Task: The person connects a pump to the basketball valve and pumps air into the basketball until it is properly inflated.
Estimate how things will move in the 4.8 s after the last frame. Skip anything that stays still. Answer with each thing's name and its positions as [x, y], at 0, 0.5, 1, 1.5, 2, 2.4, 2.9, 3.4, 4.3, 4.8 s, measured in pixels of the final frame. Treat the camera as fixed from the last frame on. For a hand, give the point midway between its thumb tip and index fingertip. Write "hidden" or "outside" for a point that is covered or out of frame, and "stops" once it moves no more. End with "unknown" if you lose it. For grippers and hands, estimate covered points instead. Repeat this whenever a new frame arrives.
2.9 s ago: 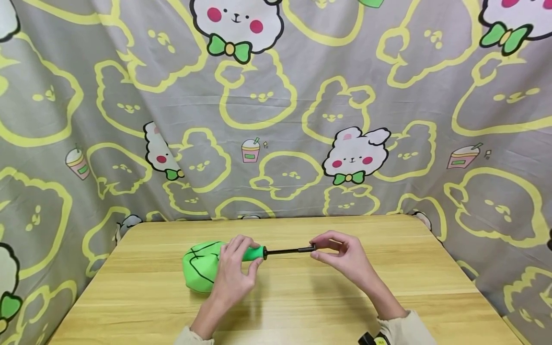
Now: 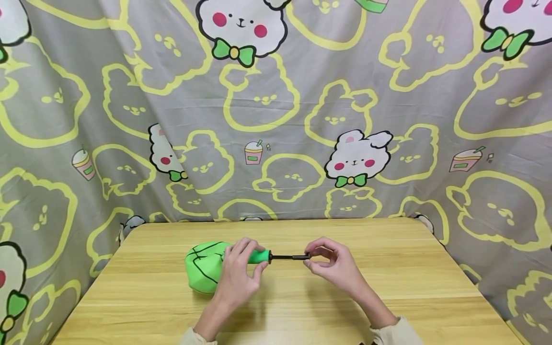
left hand: [267, 260] [262, 256] [265, 260] [270, 264] [275, 267] [277, 269] [272, 264] [265, 260] [266, 260] [270, 264]
right hand: [307, 261] [314, 255] [309, 258] [301, 261] [295, 266] [290, 267] [297, 265] [309, 258] [312, 258] [303, 262]

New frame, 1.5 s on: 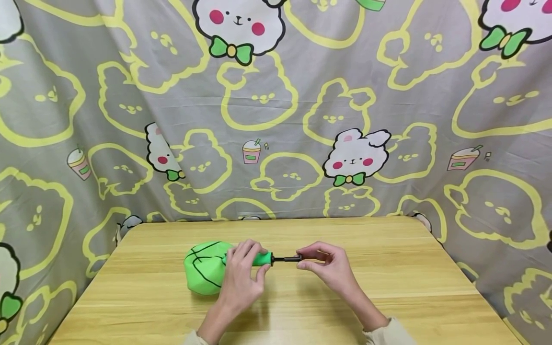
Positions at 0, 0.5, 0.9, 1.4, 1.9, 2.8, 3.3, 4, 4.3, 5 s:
right hand: [300, 261] [293, 265] [289, 267] [296, 264] [307, 258] [311, 257] [301, 261] [290, 268] [289, 268] [299, 261]

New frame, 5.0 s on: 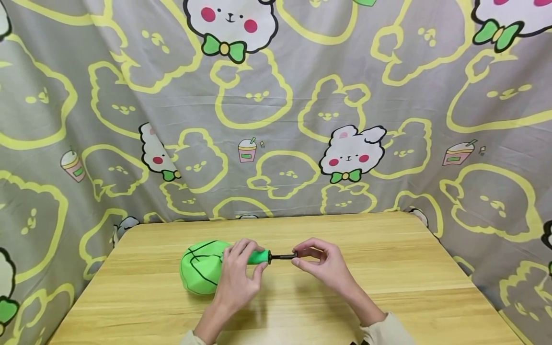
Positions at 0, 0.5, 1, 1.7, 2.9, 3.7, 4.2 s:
right hand: [295, 259] [310, 250] [311, 251] [297, 258] [288, 265] [302, 257] [312, 251]

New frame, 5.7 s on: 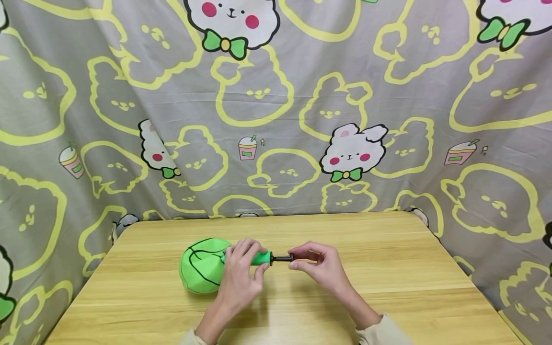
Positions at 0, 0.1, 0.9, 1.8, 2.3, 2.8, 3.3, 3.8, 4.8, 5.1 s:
left hand: [268, 262] [270, 264] [269, 262] [259, 256] [260, 257] [263, 259] [266, 262] [271, 266] [267, 259] [262, 256]
right hand: [291, 262] [289, 263] [290, 262] [312, 251] [314, 252] [303, 257] [293, 260] [286, 264] [296, 258] [304, 254]

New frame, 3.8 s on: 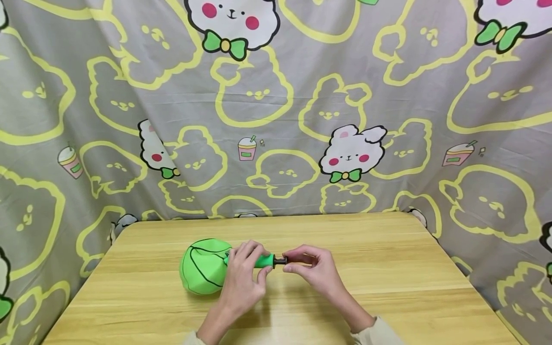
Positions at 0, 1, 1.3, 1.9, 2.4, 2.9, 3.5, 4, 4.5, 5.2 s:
left hand: [270, 266] [266, 259] [261, 256] [257, 254] [262, 258] [265, 260] [270, 265] [269, 265] [266, 260] [258, 254]
right hand: [285, 264] [295, 259] [303, 255] [313, 250] [306, 255] [296, 258] [287, 263] [284, 264] [294, 259] [312, 250]

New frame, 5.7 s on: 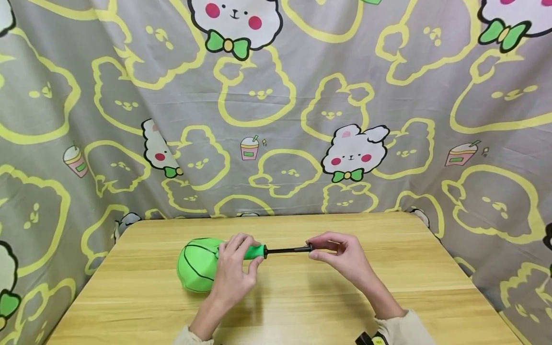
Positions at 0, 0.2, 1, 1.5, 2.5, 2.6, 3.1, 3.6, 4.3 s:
left hand: [261, 255] [263, 257] [269, 261] [273, 265] [267, 257] [265, 256] [263, 256] [263, 257] [269, 262]
right hand: [311, 251] [307, 254] [294, 260] [287, 263] [304, 257] [308, 255] [315, 253] [310, 257] [297, 260]

